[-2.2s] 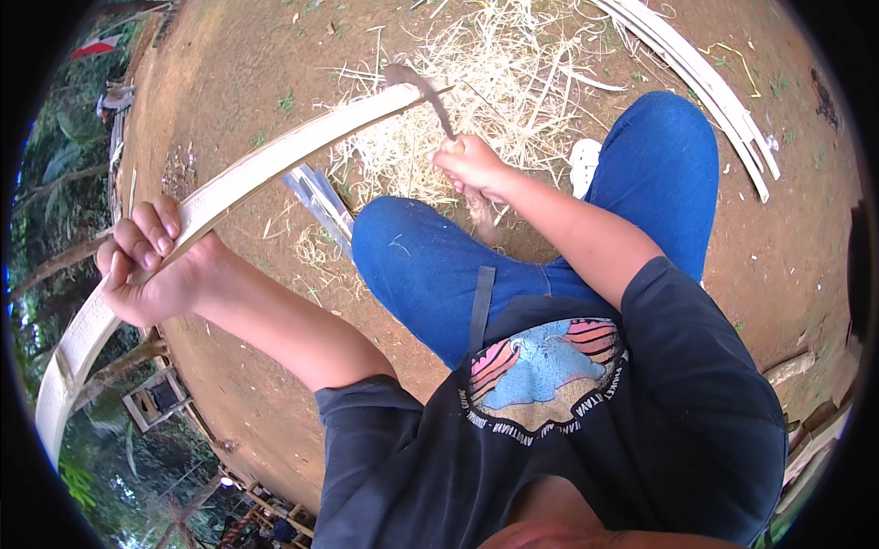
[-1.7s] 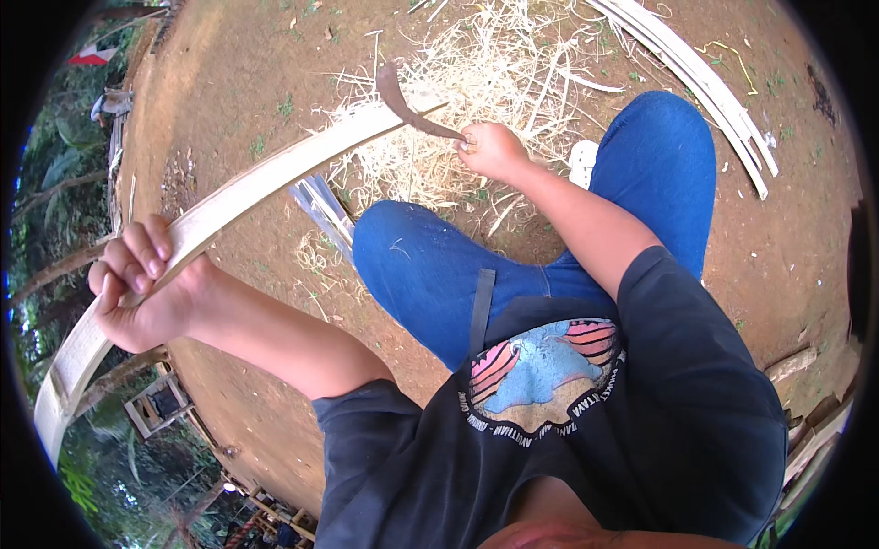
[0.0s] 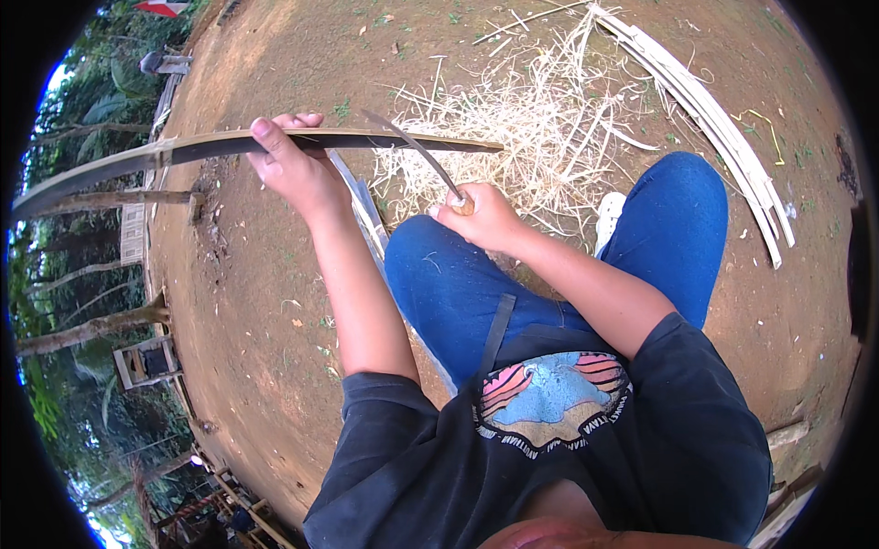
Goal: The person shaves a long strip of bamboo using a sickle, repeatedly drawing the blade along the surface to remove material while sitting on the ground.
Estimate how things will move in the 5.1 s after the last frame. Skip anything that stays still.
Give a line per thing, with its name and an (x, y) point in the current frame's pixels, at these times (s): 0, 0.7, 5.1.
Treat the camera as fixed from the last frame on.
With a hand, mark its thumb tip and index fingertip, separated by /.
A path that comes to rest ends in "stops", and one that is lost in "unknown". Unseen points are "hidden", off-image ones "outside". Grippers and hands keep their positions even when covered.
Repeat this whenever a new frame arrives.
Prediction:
long bamboo strip: (227, 143) (302, 91) hidden
sickle with wooden handle: (439, 170) (478, 120) (514, 197)
left hand: (254, 125)/(275, 127) (438, 129)/(434, 121) unknown
right hand: (437, 212)/(451, 216) (448, 158)/(460, 150) (506, 215)/(509, 220)

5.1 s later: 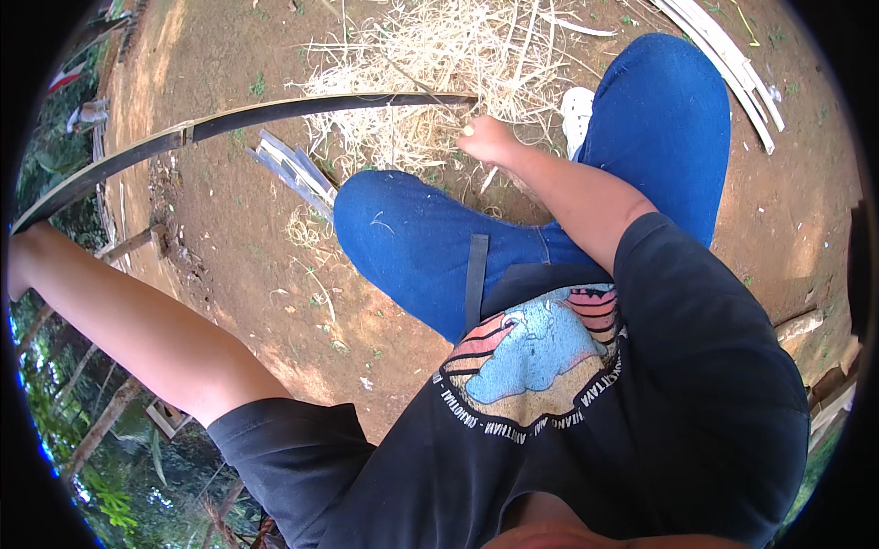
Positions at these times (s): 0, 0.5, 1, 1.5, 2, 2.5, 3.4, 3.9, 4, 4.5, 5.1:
long bamboo strip: hidden hidden hidden (215, 156) (176, 202) (182, 182) (181, 190) (189, 128) (184, 111) (187, 119) (189, 147)
sickle with wooden handle: (460, 117) (477, 116) (476, 113) (458, 114) (408, 127) (337, 134) (453, 70) (381, 60) (383, 56) (412, 65) (421, 85)
right hand: (456, 139)/(462, 143) (486, 141)/(494, 146) (483, 140)/(492, 145) (472, 145)/(480, 149) (426, 143)/(435, 143) (372, 160)/(384, 158) (427, 86)/(437, 88) (371, 103)/(382, 89) (372, 96)/(384, 90) (409, 91)/(417, 91) (395, 86)/(408, 89)

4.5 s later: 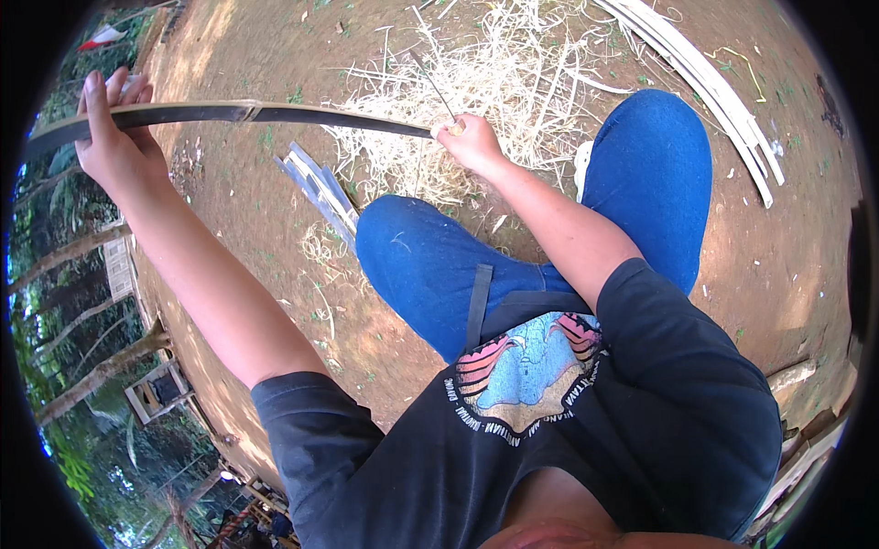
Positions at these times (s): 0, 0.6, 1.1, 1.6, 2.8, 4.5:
long bamboo strip: (247, 111) (243, 138) (256, 147) (269, 148) (260, 146) (268, 134)
sickle with wooden handle: (446, 106) (453, 126) (401, 163) (309, 179) (372, 177) (461, 179)
left hand: (89, 93)/(97, 88) (103, 140)/(103, 137) (109, 157)/(110, 160) (107, 161)/(110, 165) (107, 158)/(111, 165) (115, 140)/(116, 149)
right hand: (441, 129)/(447, 130) (430, 123)/(441, 127) (405, 191)/(414, 194) (349, 210)/(361, 212) (381, 199)/(388, 196) (462, 196)/(465, 193)

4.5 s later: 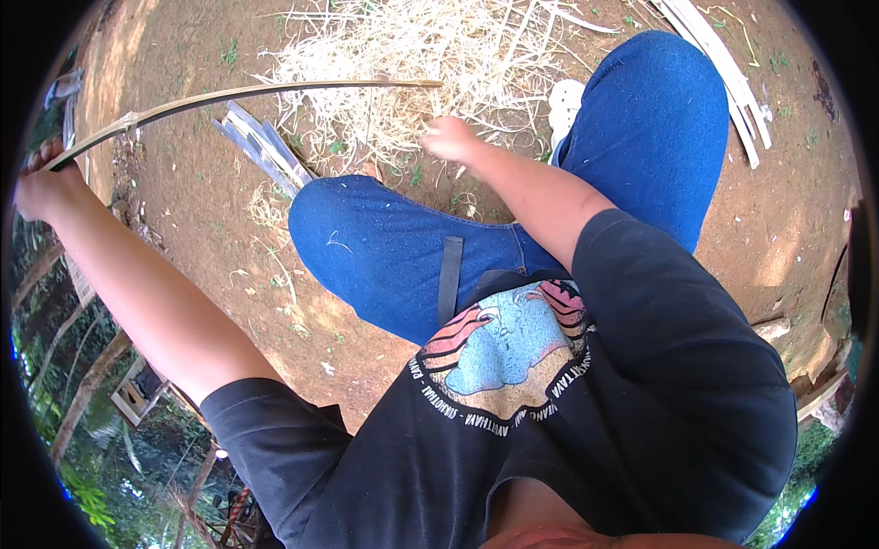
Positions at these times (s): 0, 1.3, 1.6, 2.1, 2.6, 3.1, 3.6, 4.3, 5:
long bamboo strip: (192, 102) (200, 89) (196, 102) (205, 93) (142, 144) (131, 176) (156, 180) (160, 160) (161, 161)
sickle with wooden handle: (419, 122) (368, 89) (424, 91) (453, 104) (197, 129) (167, 194) (272, 138) (274, 143) (249, 151)
right hand: (421, 142)/(423, 137) (372, 110)/(396, 132) (427, 97)/(445, 117) (452, 115)/(465, 126) (205, 145)/(251, 170) (191, 199)/(258, 209) (283, 134)/(328, 172) (279, 141)/(319, 181) (267, 137)/(308, 177)

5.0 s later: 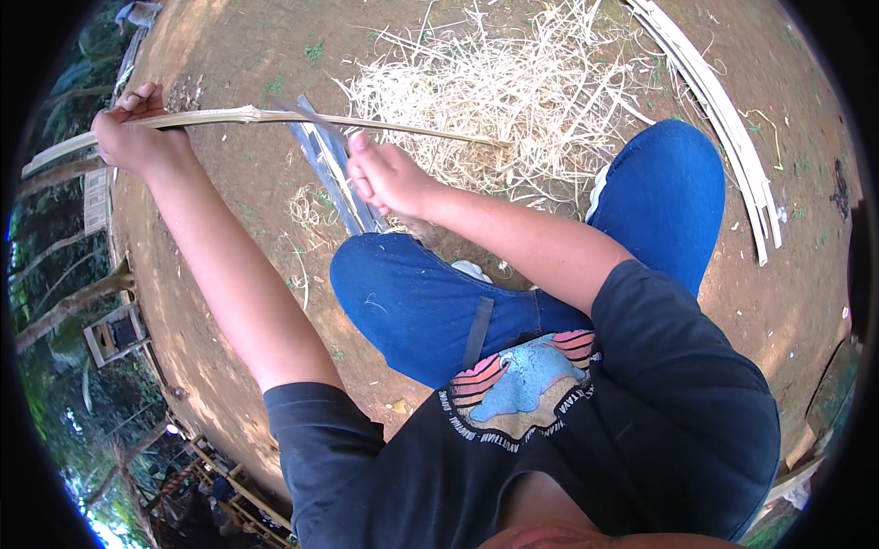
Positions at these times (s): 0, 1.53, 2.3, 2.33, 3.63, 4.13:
long bamboo strip: (254, 114) (259, 119) (276, 119) (277, 118) (256, 89) (163, 162)
sickle with wooden handle: (346, 141) (490, 157) (450, 146) (433, 145) (453, 185) (454, 203)
left hand: (112, 113)/(122, 110) (114, 111)/(120, 113) (143, 112)/(145, 115) (144, 110)/(146, 113) (137, 70)/(136, 72) unknown
right hand: (372, 135)/(389, 186) (492, 152)/(500, 181) (450, 152)/(462, 189) (439, 152)/(451, 188) (448, 178)/(465, 215) (488, 209)/(513, 253)

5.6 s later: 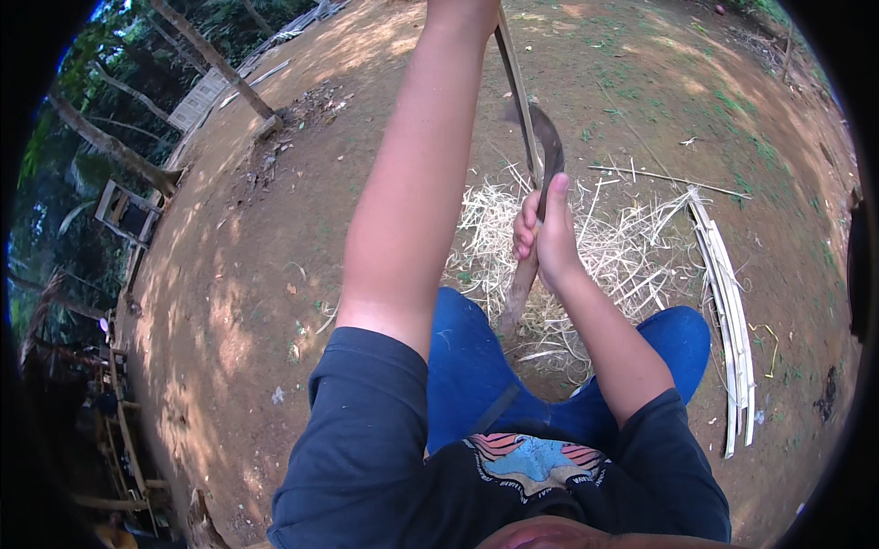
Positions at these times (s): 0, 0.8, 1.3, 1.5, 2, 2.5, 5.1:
long bamboo strip: (518, 89) (511, 115) (525, 125) (515, 114) (503, 141) (488, 139) hidden
sickle with wooden handle: (548, 189) (548, 210) (556, 205) (550, 157) (545, 252) (527, 217) (524, 206)
right hand: (572, 170)/(536, 219) (575, 185)/(546, 235) (559, 194)/(542, 243) (574, 155)/(550, 214) (550, 242)/(544, 281) (533, 212)/(523, 258) (535, 83)/(505, 154)

